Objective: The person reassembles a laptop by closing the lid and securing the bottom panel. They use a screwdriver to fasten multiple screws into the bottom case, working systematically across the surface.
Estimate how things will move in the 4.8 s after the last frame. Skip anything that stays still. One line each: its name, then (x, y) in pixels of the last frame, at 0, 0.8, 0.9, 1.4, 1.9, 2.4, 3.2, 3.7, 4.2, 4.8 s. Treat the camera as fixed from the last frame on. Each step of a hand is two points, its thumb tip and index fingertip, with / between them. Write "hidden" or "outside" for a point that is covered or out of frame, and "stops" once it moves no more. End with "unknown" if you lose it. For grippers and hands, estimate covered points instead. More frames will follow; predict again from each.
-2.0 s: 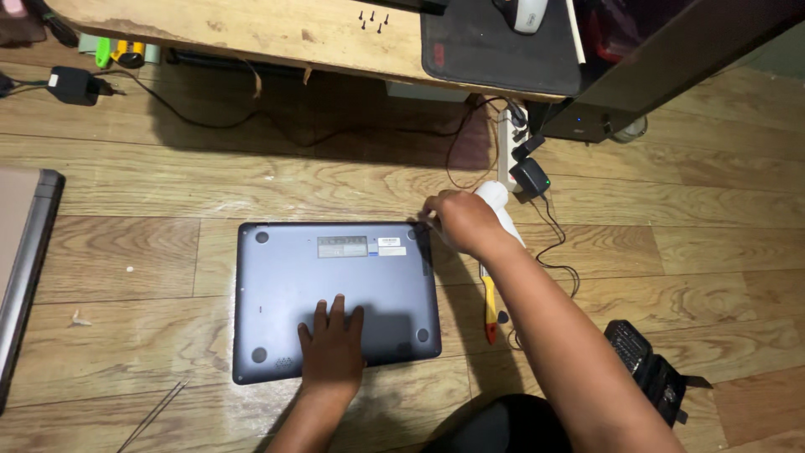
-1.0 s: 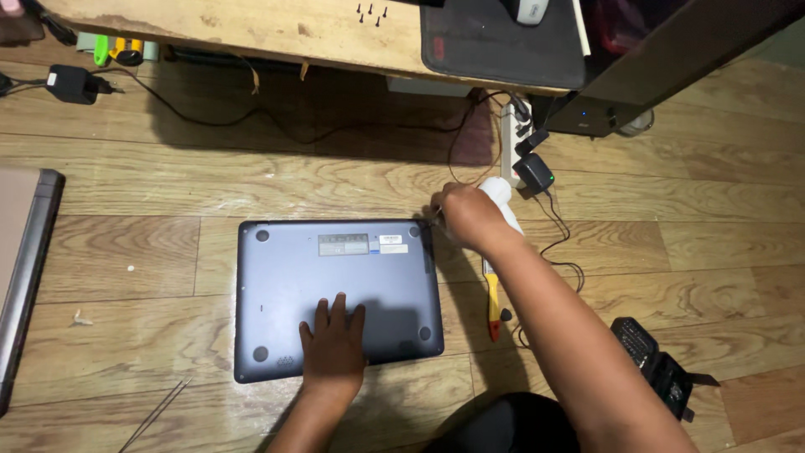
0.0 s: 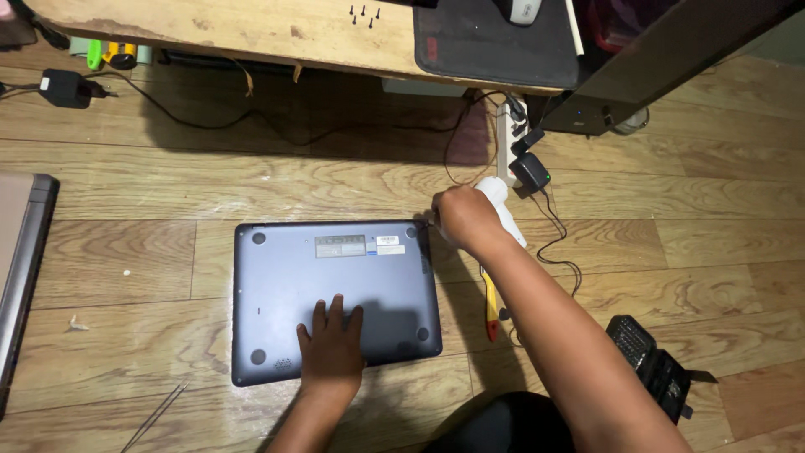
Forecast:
gray precision screwdriver: (433, 218) (464, 240) (473, 231) (481, 93) (451, 62) (465, 128) (410, 319) (442, 339) (454, 356) (405, 234)
small black screw: (377, 14) (377, 14) (377, 14) (377, 14) (377, 14) (415, 75) (350, 281) (359, 301) (369, 318) hidden
left hand: (361, 361)/(358, 307) (323, 292)/(313, 275) (300, 282)/(301, 275) (293, 284)/(299, 275) (290, 285)/(298, 275) (287, 285)/(296, 278) (337, 297)/(352, 280) (349, 305)/(367, 302) (365, 321)/(376, 313) (330, 344)/(311, 289)
right hand: (437, 216)/(440, 215) (481, 237)/(476, 240) (492, 228)/(483, 229) (489, 104)/(490, 89) (456, 70)/(461, 58) (476, 147)/(475, 133) (440, 336)/(428, 315) (463, 355)/(461, 334) (470, 375)/(473, 352) (412, 251)/(408, 229)

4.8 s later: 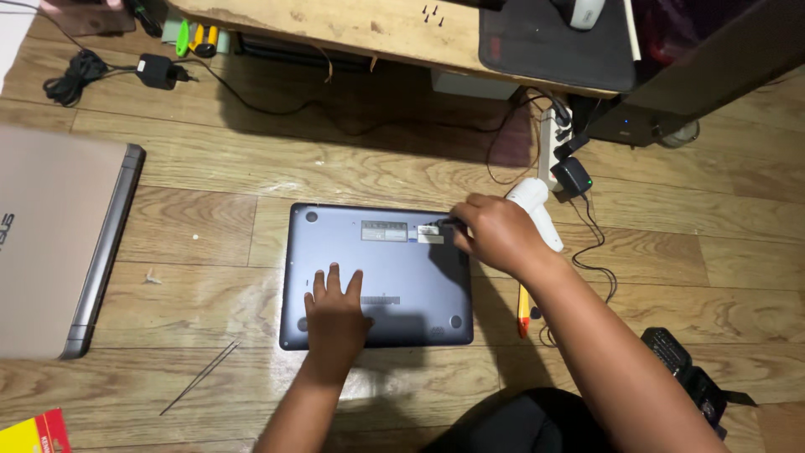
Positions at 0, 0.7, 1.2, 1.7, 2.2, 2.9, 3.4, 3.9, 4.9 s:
gray precision screwdriver: (454, 223) (431, 223) stops
right hand: (459, 239)/(457, 218) (438, 231)/(438, 217) (438, 229)/(437, 215) (435, 231)/(420, 202) (446, 215)/(423, 196) (443, 220)/(411, 193) (437, 217)/(409, 194) (439, 216)/(416, 190) (429, 217)/(429, 215)

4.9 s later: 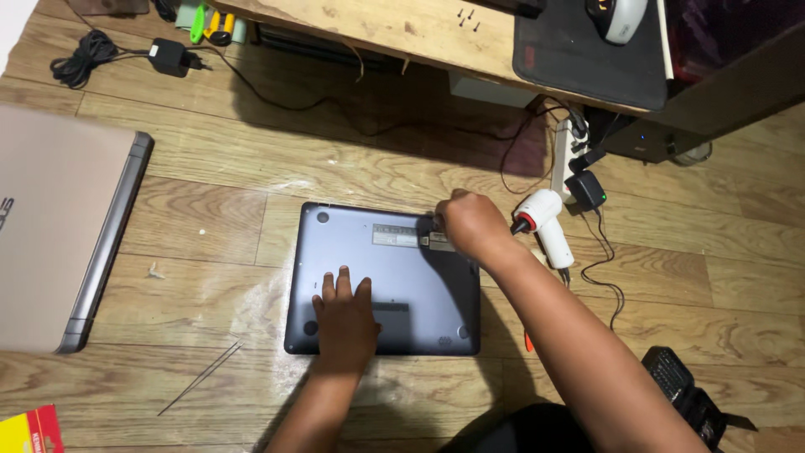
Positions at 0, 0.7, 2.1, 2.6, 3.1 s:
gray precision screwdriver: (436, 224) (442, 218) (537, 83) (464, 309) (455, 323)
small black screw: (475, 26) (475, 26) (504, 15) (430, 275) (417, 287)
left hand: (380, 327)/(365, 280) (377, 329)/(365, 278) (388, 290)/(364, 257) (401, 254)/(427, 255) (407, 270)/(424, 281)
right hand: (442, 218)/(441, 216) (454, 217)/(450, 214) (540, 94)/(544, 85) (491, 320)/(475, 315) (480, 334)/(462, 328)

